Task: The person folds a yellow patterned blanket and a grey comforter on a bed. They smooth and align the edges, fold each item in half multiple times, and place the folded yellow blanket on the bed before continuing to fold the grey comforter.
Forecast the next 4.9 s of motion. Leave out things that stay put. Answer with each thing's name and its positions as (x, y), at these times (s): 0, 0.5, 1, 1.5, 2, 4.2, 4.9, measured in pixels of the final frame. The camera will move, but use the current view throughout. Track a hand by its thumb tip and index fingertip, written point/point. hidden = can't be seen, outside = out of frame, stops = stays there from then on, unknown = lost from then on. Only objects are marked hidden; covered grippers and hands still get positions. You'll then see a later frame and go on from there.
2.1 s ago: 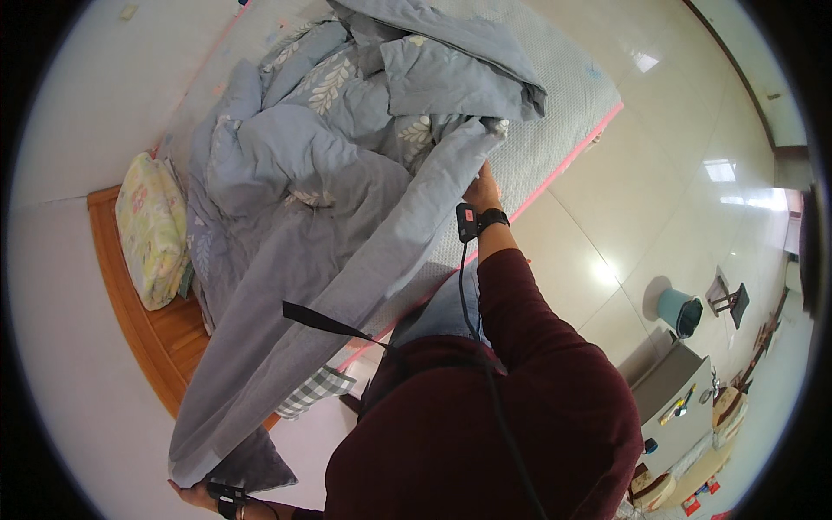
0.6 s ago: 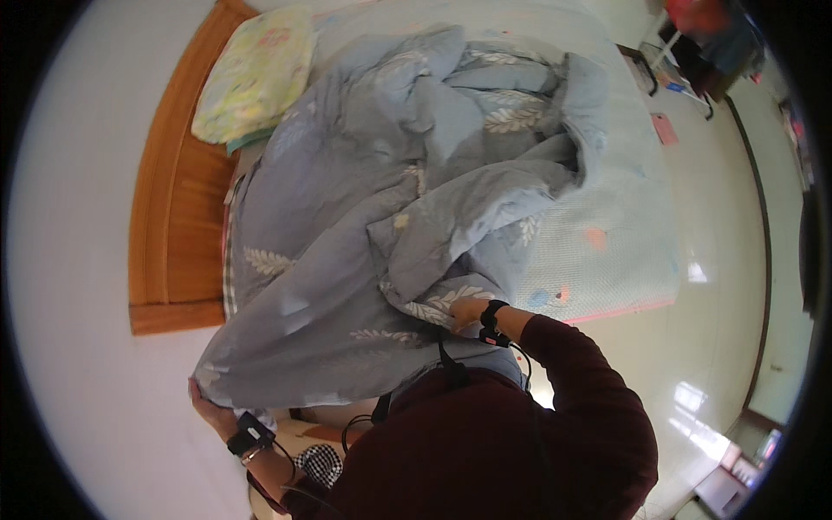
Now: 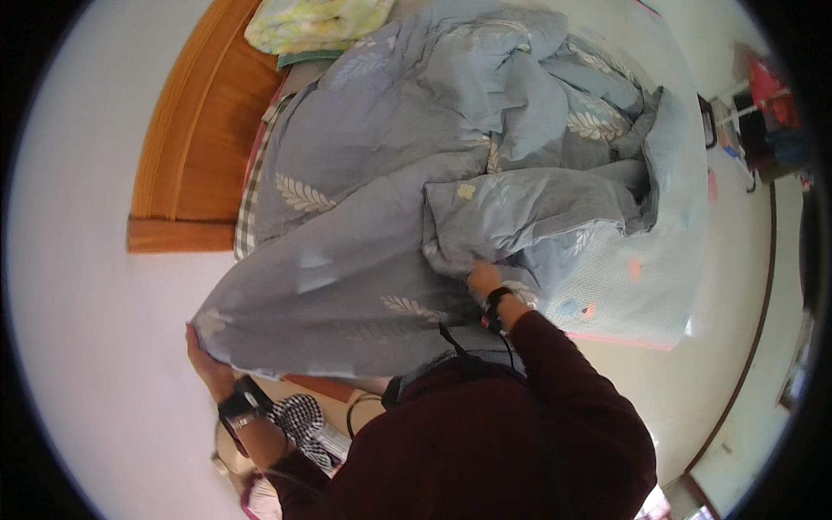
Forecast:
grey leaf-patterned comforter: (442, 195) (501, 193) (503, 211) (487, 205) (490, 206) (499, 156) (476, 185)
left hand: (188, 325)/(202, 311) (180, 275)/(197, 258) (279, 278)/(282, 278) (287, 318)/(301, 310) (289, 341)/(290, 332) (279, 251)/(279, 247) (274, 250)/(279, 249)
right hand: (470, 274)/(473, 271) (763, 394)/(762, 387) (714, 354)/(709, 352) (758, 336)/(751, 334) (726, 366)/(723, 364) outside outside

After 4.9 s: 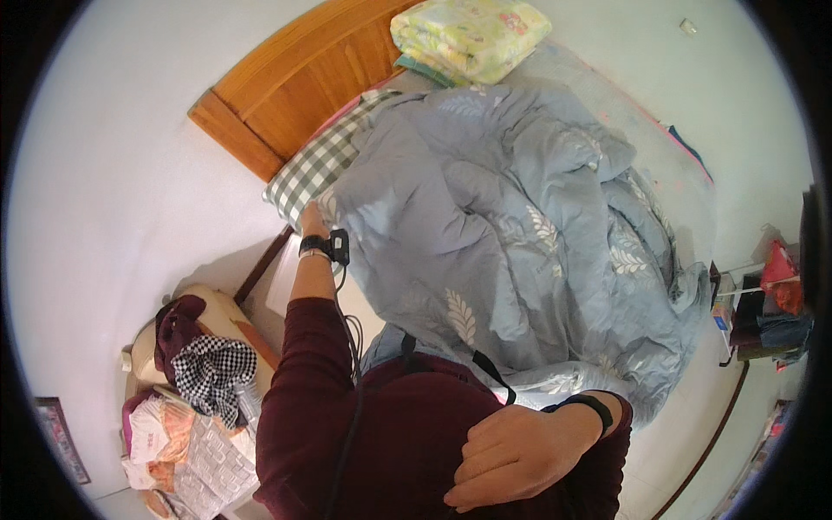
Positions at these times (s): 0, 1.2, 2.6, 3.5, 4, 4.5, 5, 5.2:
grey leaf-patterned comforter: (514, 240) (552, 254) (601, 373) (570, 473) stops
small thin stick: hidden hidden (557, 512) outside outside hidden hidden hidden
left hand: (316, 203)/(320, 205) (324, 226)/(329, 229) (509, 222)/(498, 209) (501, 405)/(501, 397) (496, 446)/(491, 439) (457, 419)/(455, 414) (353, 310)/(350, 317) (383, 299)/(380, 304)
right hand: (470, 507)/(446, 493) outside/(407, 518) (547, 513)/(545, 510) outside outside outside (422, 506)/(421, 501) (457, 493)/(453, 489)

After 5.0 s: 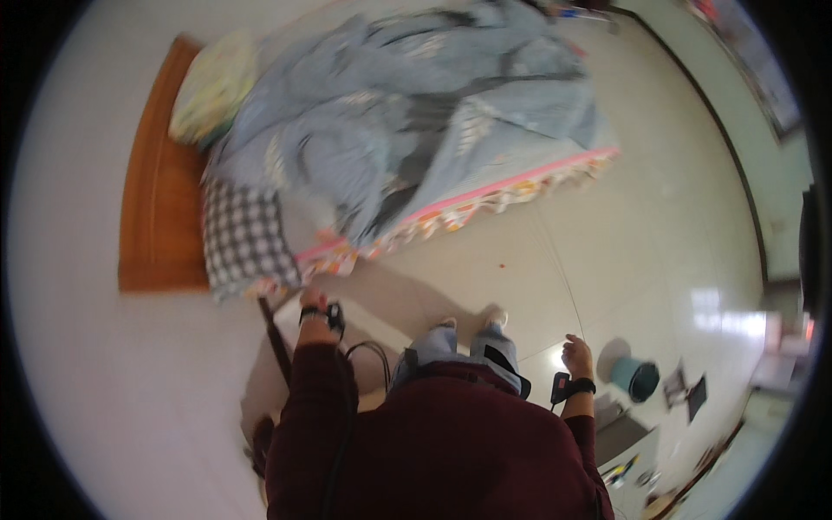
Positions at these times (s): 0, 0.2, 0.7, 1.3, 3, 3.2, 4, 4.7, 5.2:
grey leaf-patterned comforter: (403, 117) (403, 117) (390, 108) (393, 123) (418, 107) (399, 115) (335, 81) (361, 115) (368, 140)
left hand: (324, 278)/(327, 284) (326, 243)/(329, 249) (350, 197)/(344, 198) (373, 155)/(362, 152) (351, 178)/(344, 178) (245, 273)/(248, 272) unknown
right hand: (573, 336)/(568, 336) (572, 287)/(566, 290) (548, 181)/(545, 189) (498, 131)/(507, 147) (665, 77)/(656, 83) (671, 124)/(657, 128) (652, 4)/(661, 1) (705, 33)/(691, 31) (646, 104)/(647, 101)

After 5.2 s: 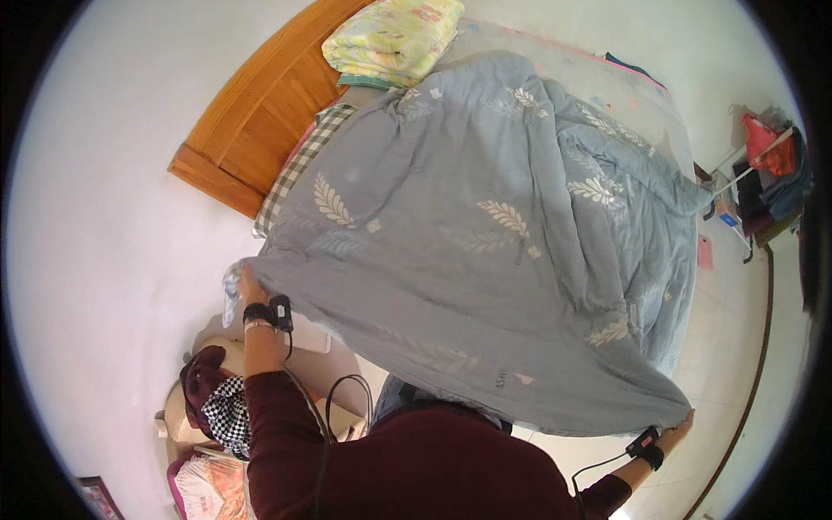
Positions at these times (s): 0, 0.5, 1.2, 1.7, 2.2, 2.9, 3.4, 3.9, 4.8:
grey leaf-patterned comforter: (481, 247) (480, 194) (472, 206) (489, 202) (494, 197) (483, 172) (466, 198) (465, 184) (495, 176)
left hand: (245, 263)/(251, 264) (344, 179)/(332, 180) (289, 242)/(284, 238) (329, 226)/(316, 219) (475, 222)/(455, 228) (478, 219)/(457, 225) (475, 219)/(457, 224) (328, 184)/(333, 176) (469, 211)/(450, 198)
right hand: (687, 413)/(692, 406) (625, 303)/(631, 292) (515, 335)/(516, 329) (511, 311)/(514, 313) (566, 176)/(571, 166) (543, 142)/(551, 129) (525, 275)/(533, 269) (565, 283)/(572, 278) (569, 165)/(572, 149)

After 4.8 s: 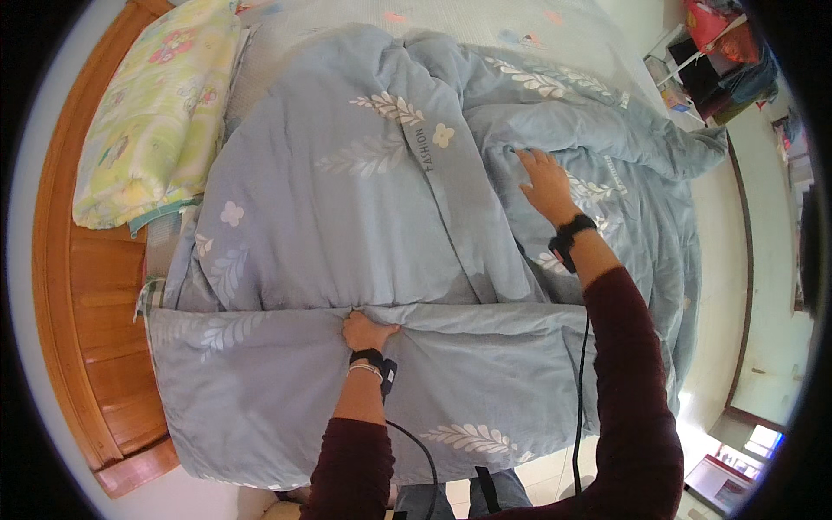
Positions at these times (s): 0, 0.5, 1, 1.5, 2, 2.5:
grey leaf-patterned comforter: (410, 266) (394, 252) (419, 314) (424, 331) (425, 328) (429, 425)
left hand: (397, 328)/(360, 319) (399, 330)/(364, 320) (391, 325)/(369, 312) (394, 325)/(362, 317) (420, 376)/(386, 369) (340, 408)/(342, 401)
right hand: (525, 187)/(522, 155) (521, 168)/(514, 157) (543, 256)/(532, 222) (588, 282)/(588, 276) (474, 263)/(490, 240) (539, 515)/(531, 516)

